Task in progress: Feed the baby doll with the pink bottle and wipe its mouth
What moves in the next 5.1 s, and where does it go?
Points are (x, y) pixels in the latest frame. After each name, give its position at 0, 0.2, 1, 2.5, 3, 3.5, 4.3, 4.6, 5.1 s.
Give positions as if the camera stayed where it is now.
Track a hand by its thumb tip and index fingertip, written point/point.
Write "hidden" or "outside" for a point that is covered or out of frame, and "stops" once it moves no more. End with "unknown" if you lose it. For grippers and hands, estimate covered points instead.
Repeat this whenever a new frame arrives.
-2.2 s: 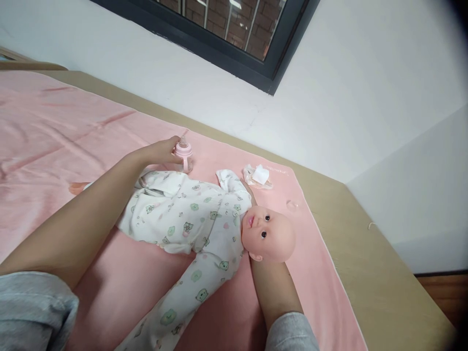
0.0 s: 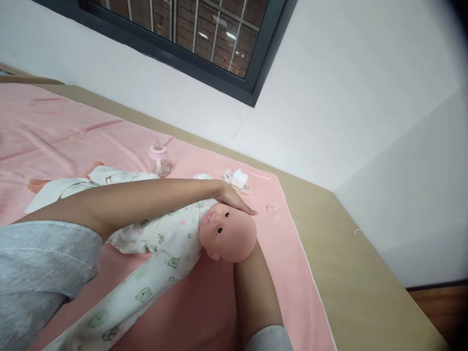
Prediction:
baby doll in printed pajamas: (162, 226) (162, 229) (153, 220) stops
white wipe: (239, 178) (239, 178) (239, 178) (218, 193) (219, 190) (213, 191) (213, 211) (214, 224) (215, 227)

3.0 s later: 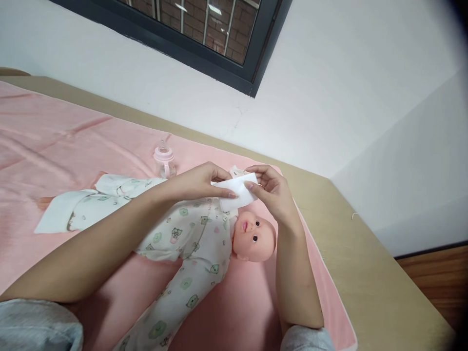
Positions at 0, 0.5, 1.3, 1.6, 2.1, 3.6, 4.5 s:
white wipe: (237, 191) (232, 192) (234, 212) (237, 225) (238, 227) (239, 216) (245, 207)
left hand: (238, 199)/(234, 198) (242, 194)/(242, 193) (240, 215)/(228, 213) (239, 225)/(229, 222) (238, 227)/(230, 228) (232, 214)/(232, 220) (233, 207)/(245, 217)
right hand: (247, 182)/(247, 172) (238, 189)/(247, 160) (257, 185)/(259, 174) (251, 196)/(251, 192) stops

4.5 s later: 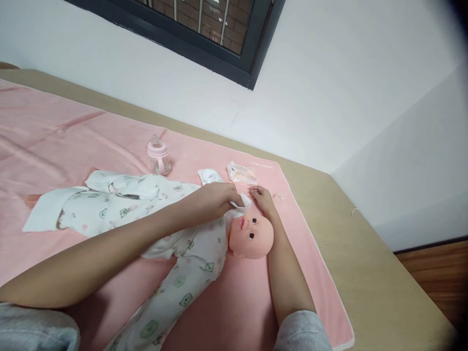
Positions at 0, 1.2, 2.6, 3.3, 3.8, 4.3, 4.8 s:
white wipe: (241, 204) (240, 212) (237, 223) (235, 218) (239, 212) (243, 208) (245, 216)
left hand: (229, 204)/(240, 214) (228, 209)/(240, 222) (229, 222)/(222, 221) (228, 216)/(223, 220) (232, 213)/(234, 219) (232, 209)/(239, 216) (236, 218)/(236, 229)

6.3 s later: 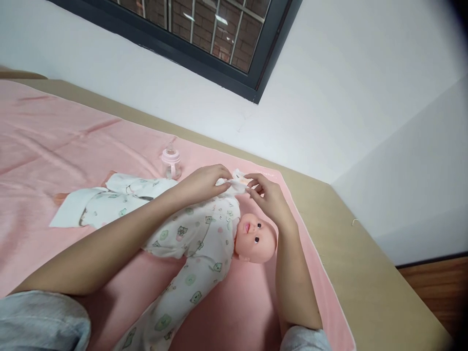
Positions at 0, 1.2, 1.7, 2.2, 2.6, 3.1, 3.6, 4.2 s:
pink baby bottle: (171, 163) (166, 160) (167, 161) (171, 162) (169, 160) (175, 148) (227, 169) (238, 181)
white wipe: (235, 184) (247, 177) (247, 177) (247, 177) (247, 177) (247, 177) (247, 177) hidden
clear bottle cap: hidden hidden (279, 193) (282, 206) (282, 206) (281, 196) (276, 173) (256, 175)
left hand: (230, 183)/(233, 183) (167, 164)/(168, 149) (169, 168)/(173, 161) (174, 171)/(175, 157) (175, 168)/(175, 157) (178, 156)/(182, 140) (224, 179)/(234, 153) (240, 193)/(246, 162)
right hand: (249, 190)/(244, 180) (255, 179)/(254, 172) (277, 192)/(273, 189) (277, 204)/(288, 199) (276, 207)/(288, 200) unknown

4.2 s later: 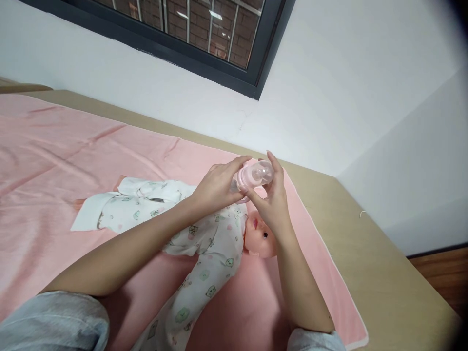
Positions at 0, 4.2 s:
pink baby bottle: (245, 179) (293, 193)
clear bottle cap: (263, 173) (300, 186)
left hand: (247, 191)/(251, 160) (234, 347)/(248, 349)
right hand: (244, 186)/(269, 151) (289, 190)/(310, 182)

